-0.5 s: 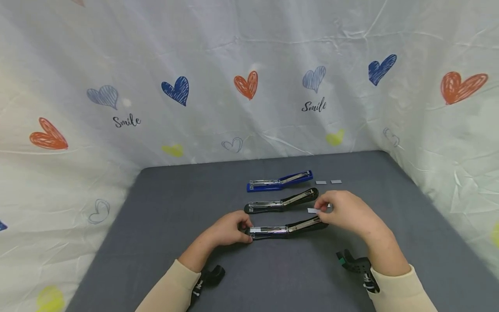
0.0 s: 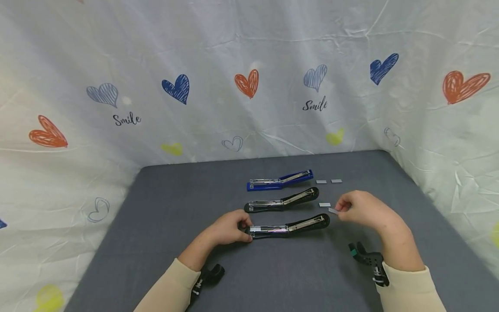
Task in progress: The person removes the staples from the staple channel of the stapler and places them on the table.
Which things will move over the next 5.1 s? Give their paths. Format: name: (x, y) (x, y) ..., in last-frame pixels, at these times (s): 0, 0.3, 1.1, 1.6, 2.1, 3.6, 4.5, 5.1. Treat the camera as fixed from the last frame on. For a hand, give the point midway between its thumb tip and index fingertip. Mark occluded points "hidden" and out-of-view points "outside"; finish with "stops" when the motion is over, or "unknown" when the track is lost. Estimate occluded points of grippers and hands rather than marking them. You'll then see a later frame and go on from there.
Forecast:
silver strip of staples: (334, 211) (336, 222) (332, 229) stops
right hand: (336, 216) (342, 225) (337, 230) (336, 211) (313, 202) (259, 237) (253, 227) (254, 228)

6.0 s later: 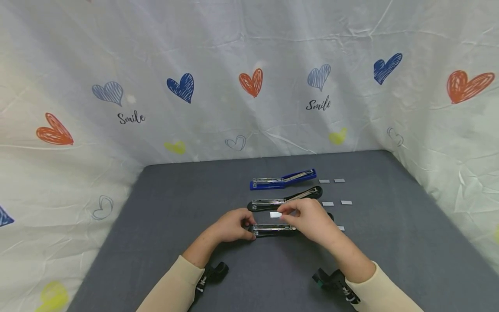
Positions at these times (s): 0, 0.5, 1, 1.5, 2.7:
silver strip of staples: (276, 215) (298, 205) (317, 205) (345, 206) (354, 224)
right hand: (277, 215) (299, 207) (320, 207) (347, 207) (358, 227)

